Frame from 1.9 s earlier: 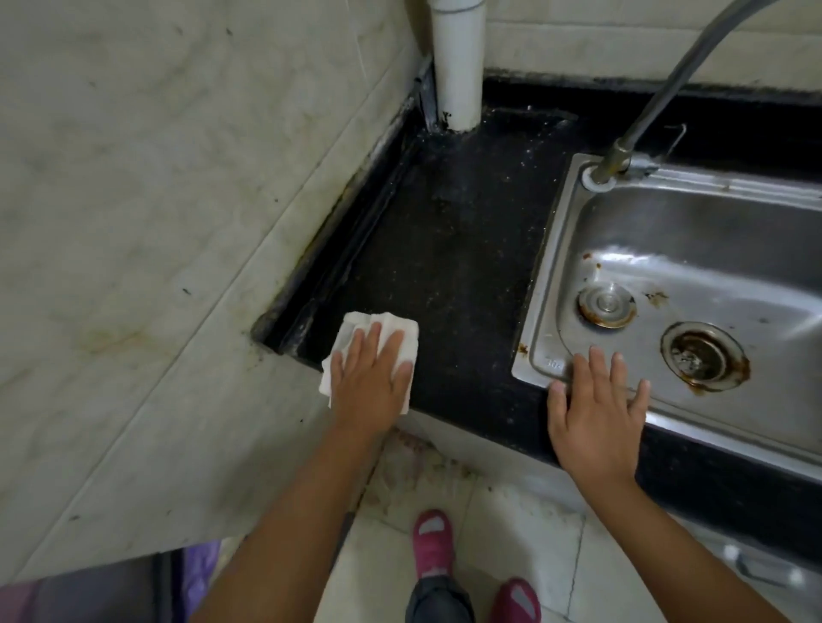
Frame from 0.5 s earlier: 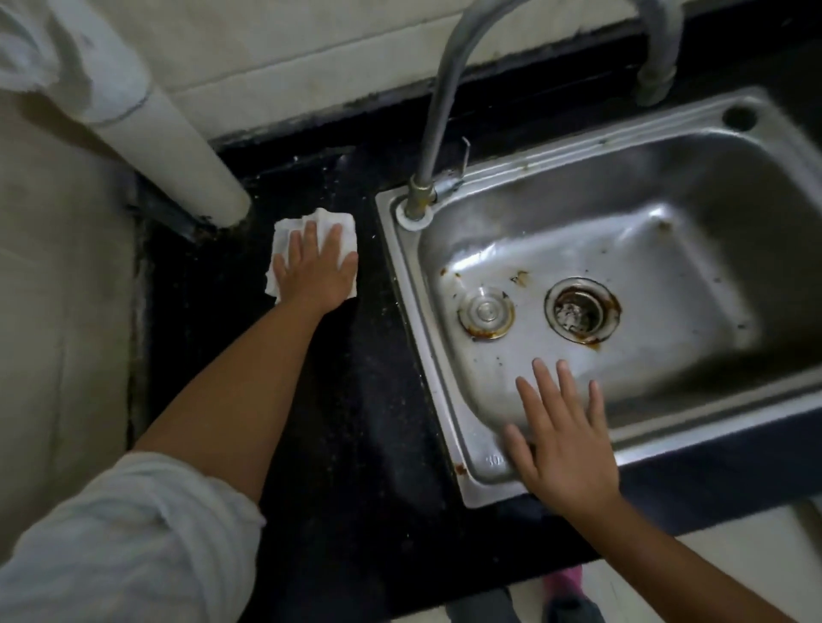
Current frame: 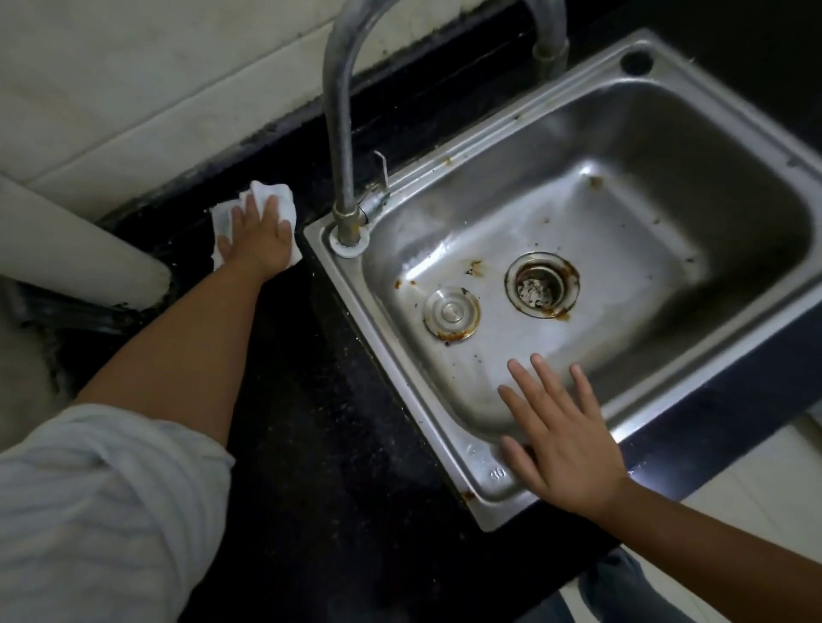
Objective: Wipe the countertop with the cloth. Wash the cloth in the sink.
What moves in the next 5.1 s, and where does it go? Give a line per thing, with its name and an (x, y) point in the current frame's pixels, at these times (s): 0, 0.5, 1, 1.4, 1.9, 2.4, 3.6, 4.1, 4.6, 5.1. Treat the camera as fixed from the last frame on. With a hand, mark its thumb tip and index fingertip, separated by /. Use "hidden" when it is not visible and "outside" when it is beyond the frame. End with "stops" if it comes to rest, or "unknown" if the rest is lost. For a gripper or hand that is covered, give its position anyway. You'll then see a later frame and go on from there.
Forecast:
white cloth: (256, 225) (265, 250) (299, 351) (251, 244) (325, 369) (439, 580) (767, 471) (667, 333) (653, 266) (614, 240)
left hand: (282, 220)/(268, 195) (290, 248)/(282, 220) (331, 348)/(320, 312) (276, 240)/(263, 214) (359, 367)/(348, 328) (479, 573)/(463, 535) (740, 419)/(750, 445) (661, 337)/(661, 303) (618, 254)/(617, 241) (590, 249)/(578, 224)
right hand: (500, 420)/(504, 383) (502, 419)/(504, 380) (506, 421)/(513, 393) (502, 419)/(507, 384) (504, 423)/(508, 387) (561, 477)/(527, 414) outside/(781, 353) (694, 299)/(737, 307) (664, 273)/(666, 233) (638, 231)/(647, 231)

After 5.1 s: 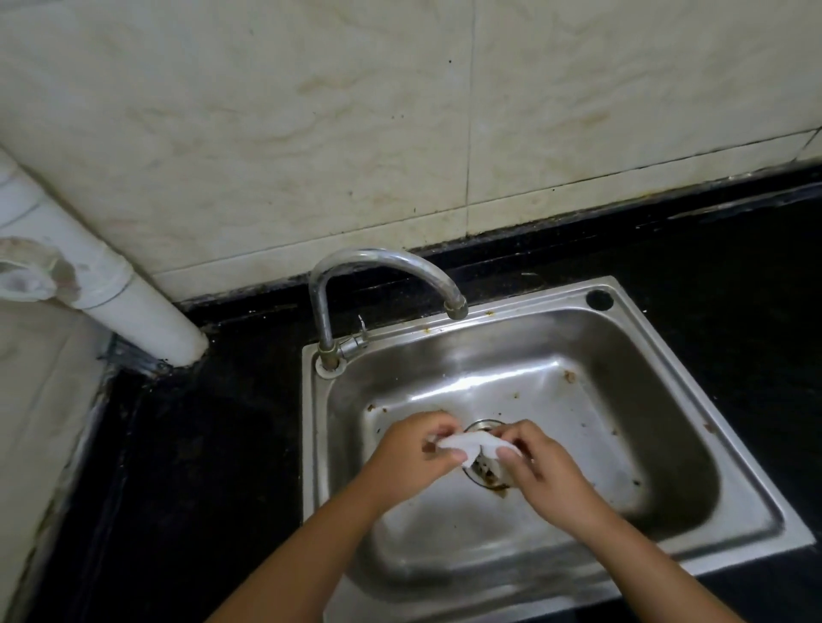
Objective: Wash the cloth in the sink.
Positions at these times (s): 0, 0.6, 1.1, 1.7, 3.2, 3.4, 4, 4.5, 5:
white cloth: (477, 446) (503, 428) (492, 433) (496, 425) (470, 385) (471, 380) (464, 378) (486, 377) (478, 377)
left hand: (464, 445)/(467, 421) (391, 334)/(358, 303) (373, 334)/(365, 322) (376, 341)/(371, 330) (449, 379)/(443, 362) (450, 392)/(441, 372) (451, 356)/(467, 360) (472, 387)/(489, 379) (448, 374)/(468, 387)
right hand: (481, 447)/(493, 449) (509, 421)/(513, 394) (499, 422)/(502, 397) (502, 416)/(502, 392) (483, 385)/(482, 381) (491, 371)/(490, 370) (466, 397)/(460, 368) (495, 360)/(478, 373) (492, 370)/(483, 357)

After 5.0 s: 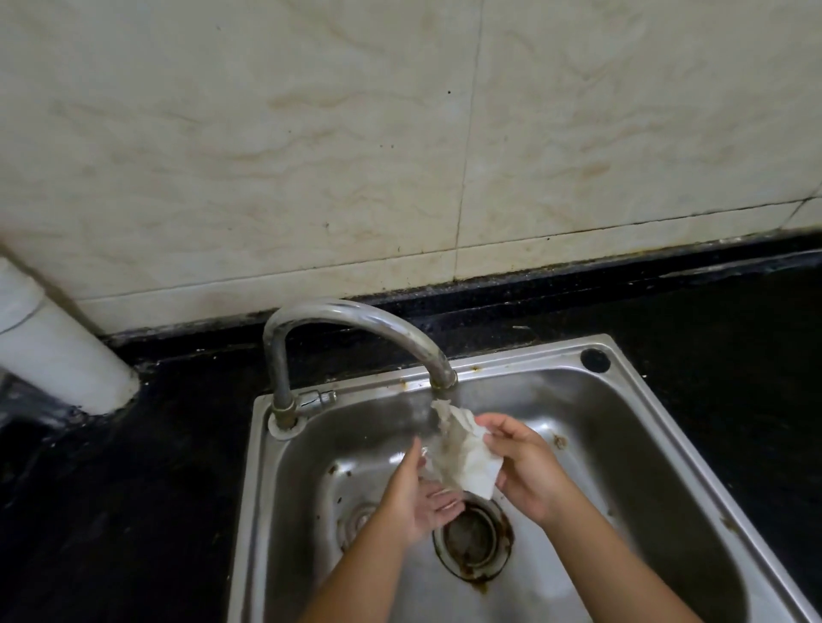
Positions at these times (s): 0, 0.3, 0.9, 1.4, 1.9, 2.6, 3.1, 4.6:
white cloth: (464, 451) (463, 454) (447, 457) (441, 465) (456, 485) (457, 511) (447, 481) (451, 458)
left hand: (427, 440)/(450, 456) (436, 420)/(445, 421) (411, 450)/(419, 435) (417, 447)/(412, 424) (435, 483)/(436, 459) (433, 495)/(455, 492) (441, 464)/(424, 467) (437, 454)/(433, 439)
right hand: (480, 442)/(471, 427) (475, 422)/(473, 421) (473, 439)/(465, 441) (484, 431)/(478, 454) (479, 437)/(484, 450) (491, 482)/(492, 495) (475, 454)/(468, 452) (486, 476)/(481, 469)

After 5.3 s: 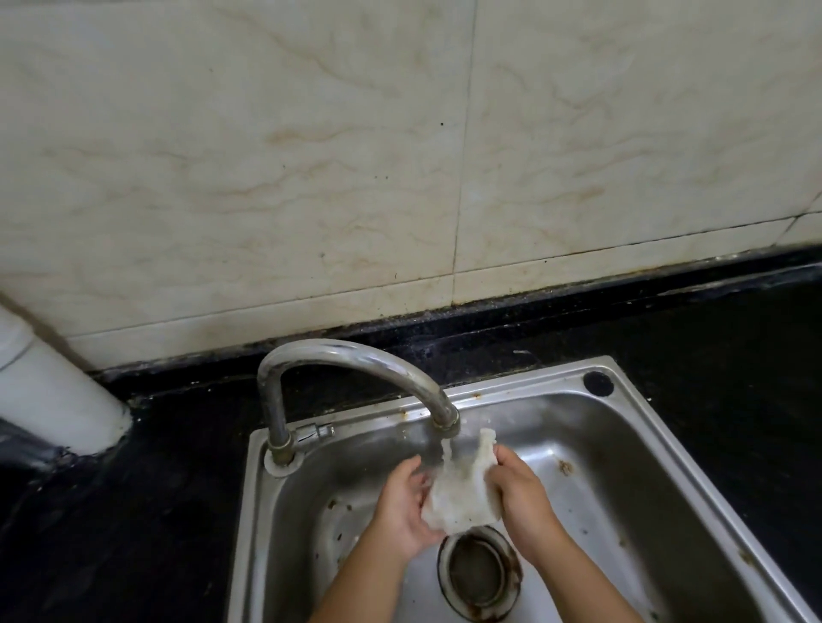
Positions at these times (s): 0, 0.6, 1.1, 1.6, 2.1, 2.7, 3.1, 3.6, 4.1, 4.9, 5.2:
white cloth: (462, 489) (443, 487) (451, 483) (447, 494) (444, 483) (438, 497) (440, 502) (453, 480) (442, 492) (469, 511) (457, 485)
left hand: (431, 462)/(451, 472) (433, 443)/(450, 453) (427, 474)/(441, 463) (424, 455)/(428, 442) (439, 444)/(433, 439) (418, 461)/(423, 459) (415, 460)/(422, 460) (425, 439)/(442, 446) (424, 443)/(426, 446) (437, 452)/(446, 447) (430, 475)/(431, 464)
right hand: (487, 480)/(469, 471) (455, 440)/(450, 465) (462, 467)/(454, 457) (455, 469)/(450, 484) (453, 458)/(460, 499) (426, 489)/(435, 538) (438, 456)/(436, 497) (465, 421)/(455, 455) (438, 460)/(449, 488) (455, 437)/(451, 460) (463, 446)/(466, 464)

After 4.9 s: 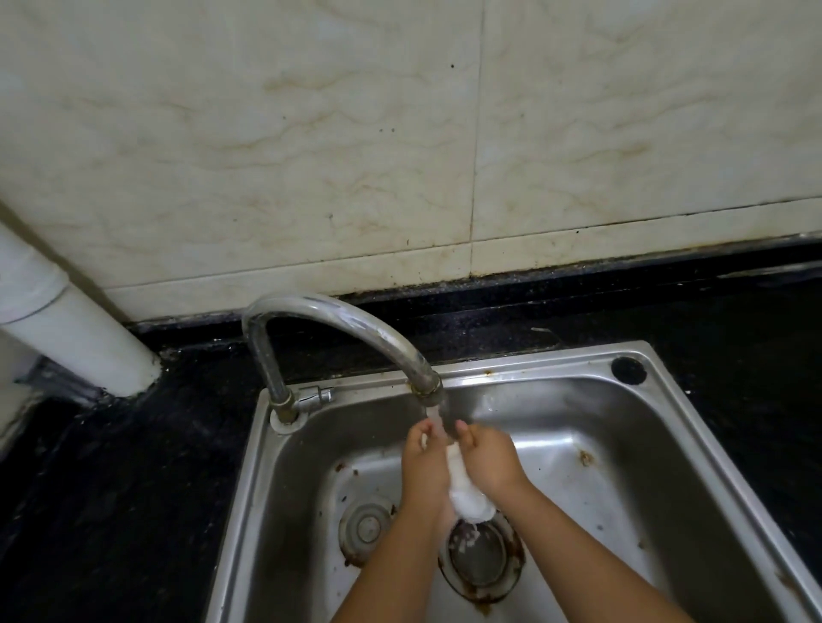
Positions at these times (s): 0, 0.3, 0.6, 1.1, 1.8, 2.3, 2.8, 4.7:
white cloth: (465, 488) (455, 461) (455, 468) (447, 474) (450, 455) (447, 474) (453, 469) (443, 466)
left hand: (437, 425)/(446, 421) (429, 448)/(431, 438) (428, 451)/(449, 452) (428, 427)/(449, 436) (444, 431)/(444, 436) (420, 422)/(439, 435) (424, 419)/(450, 431) (408, 416)/(431, 424)
right hand: (458, 413)/(454, 436) (465, 422)/(467, 441) (463, 442)/(459, 421) (454, 441)/(458, 462) (467, 429)/(462, 439) (442, 448)/(443, 463) (472, 422)/(473, 435) (459, 426)/(458, 453)

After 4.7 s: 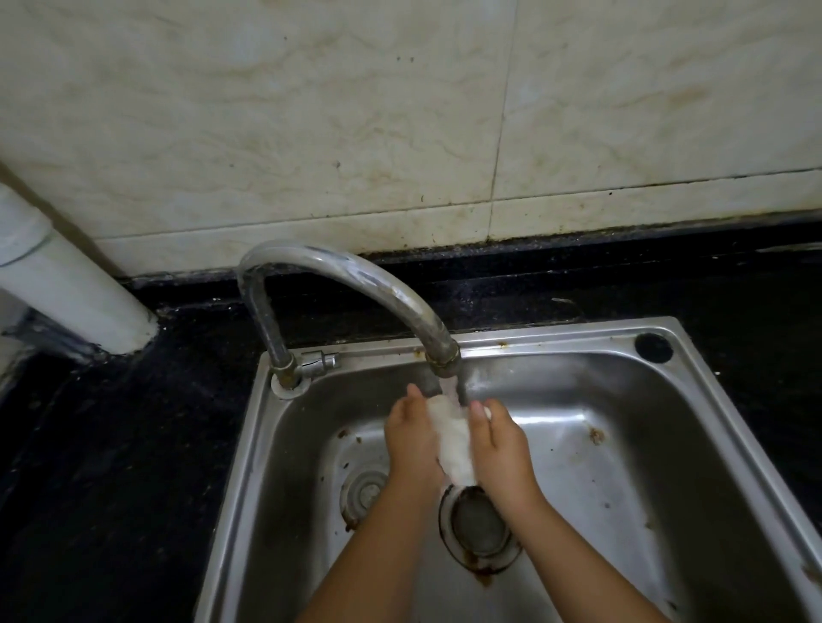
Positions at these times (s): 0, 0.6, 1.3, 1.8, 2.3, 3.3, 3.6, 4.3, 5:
white cloth: (452, 439) (457, 427) (452, 418) (466, 448) (462, 465) (450, 441) (467, 432) (486, 458) (645, 541)
metal faucet lever handle: (329, 361) (329, 361) (329, 361) (329, 361) (329, 361) (332, 352) (326, 330) (331, 351) (331, 351)
left hand: (417, 386)/(440, 396) (432, 383)/(449, 388) (432, 401)/(454, 404) (434, 388)/(460, 411) (436, 399)/(459, 421) (330, 344)/(342, 368) (327, 320)/(331, 345) (463, 456)/(439, 406) (602, 550)/(602, 544)
right hand: (471, 399)/(470, 427) (472, 380)/(467, 400) (470, 416)/(463, 413) (468, 420)/(459, 431) (456, 440)/(464, 468) (450, 387)/(457, 418) (468, 384)/(466, 399) (501, 442)/(499, 430) (659, 514)/(678, 442)

